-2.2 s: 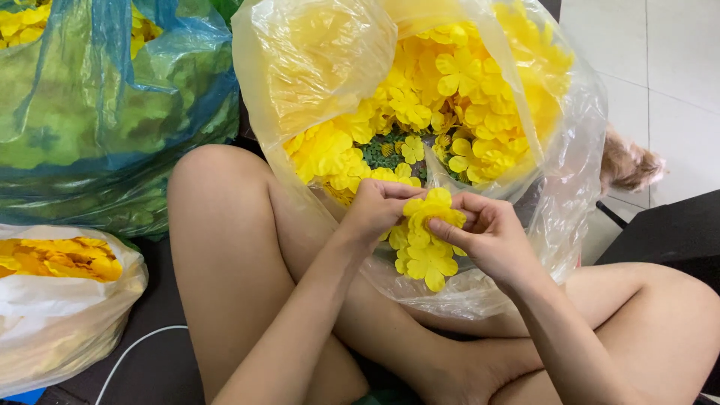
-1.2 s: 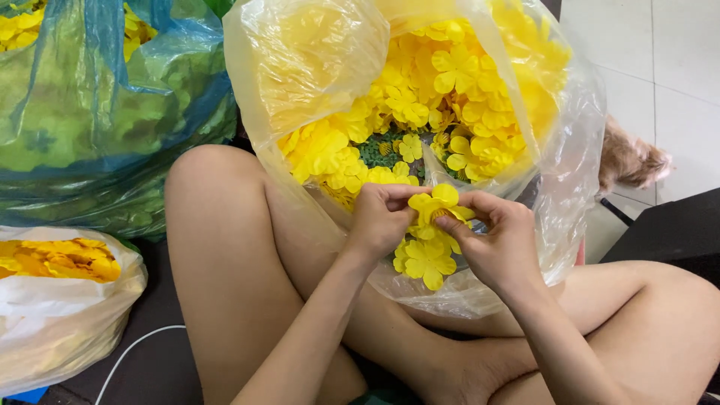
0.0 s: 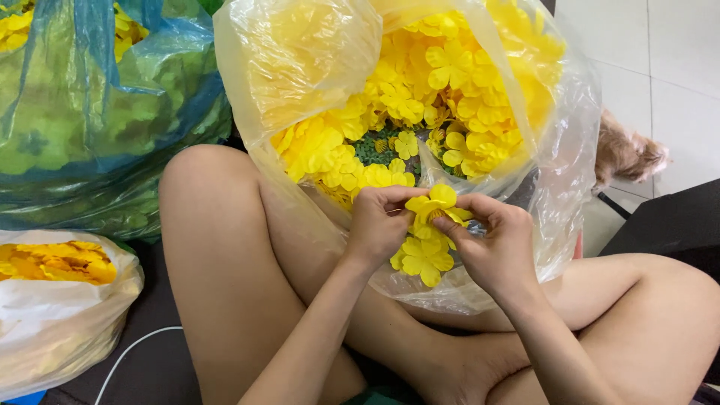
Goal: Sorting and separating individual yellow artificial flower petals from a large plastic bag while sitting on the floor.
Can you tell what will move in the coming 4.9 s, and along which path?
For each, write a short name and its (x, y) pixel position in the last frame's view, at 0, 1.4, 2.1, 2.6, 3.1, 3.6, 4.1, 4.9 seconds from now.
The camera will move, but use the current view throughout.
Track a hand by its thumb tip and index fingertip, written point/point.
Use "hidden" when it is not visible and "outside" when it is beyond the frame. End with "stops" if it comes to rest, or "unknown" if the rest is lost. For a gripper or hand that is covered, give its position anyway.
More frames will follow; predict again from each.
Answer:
layered yellow artificial flower: (438, 208) (455, 181) (475, 212) (501, 254) (494, 251) (481, 251) (459, 240) (476, 209)
left hand: (422, 209)/(428, 189) (438, 205)/(443, 179) (471, 231)/(444, 216) (489, 270)/(476, 265) (473, 267)/(462, 257) (472, 260)/(461, 262) (456, 244)/(450, 262) (472, 215)/(448, 237)
right hand: (435, 220)/(442, 205) (436, 194)/(462, 169) (489, 224)/(478, 206) (511, 265)/(492, 248) (500, 258)/(482, 246) (485, 267)/(483, 249) (474, 242)/(475, 234) (472, 223)/(473, 206)

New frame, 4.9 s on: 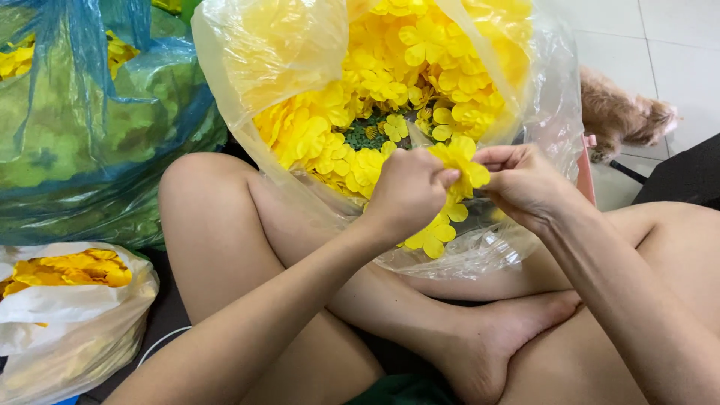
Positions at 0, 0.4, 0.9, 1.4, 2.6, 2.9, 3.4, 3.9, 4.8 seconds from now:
layered yellow artificial flower: (461, 164) (467, 147) (470, 191) (446, 146) (454, 196) (457, 199) (583, 186) hidden hidden
left hand: (455, 167)/(435, 193) (460, 146)/(467, 166) (463, 199)/(441, 206) (448, 149)/(450, 178) (424, 195)/(426, 199) (428, 202)/(432, 208) (426, 235)/(429, 241) (400, 224)/(397, 225) (393, 113)/(376, 106)
right hand: (461, 182)/(461, 166) (476, 155)/(476, 139) (483, 203)/(467, 186) (471, 146)/(459, 143) (450, 196)/(447, 182) (455, 194)/(453, 185) (570, 185)/(588, 188) (449, 154)/(447, 148) (439, 152)/(443, 145)

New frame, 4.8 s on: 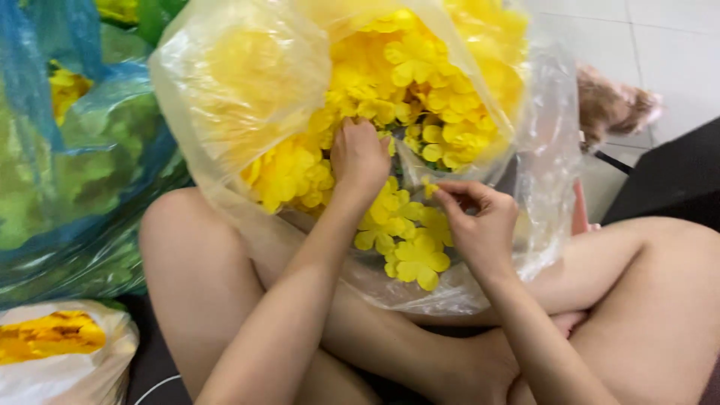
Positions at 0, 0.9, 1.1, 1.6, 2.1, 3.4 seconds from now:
small yellow flower petal piece: (386, 143) (431, 204) (435, 220) (426, 248) (451, 249) (437, 245)
left hand: (384, 142)/(364, 133) (424, 193)/(424, 184) (424, 212)/(426, 200) (420, 260)/(418, 240) (384, 207)/(347, 187) (429, 246)/(434, 234)
right hand: (435, 192)/(440, 185) (443, 218)/(448, 214) (444, 236)/(447, 230) (426, 262)/(426, 234) (446, 258)/(446, 236) (431, 262)/(446, 248)

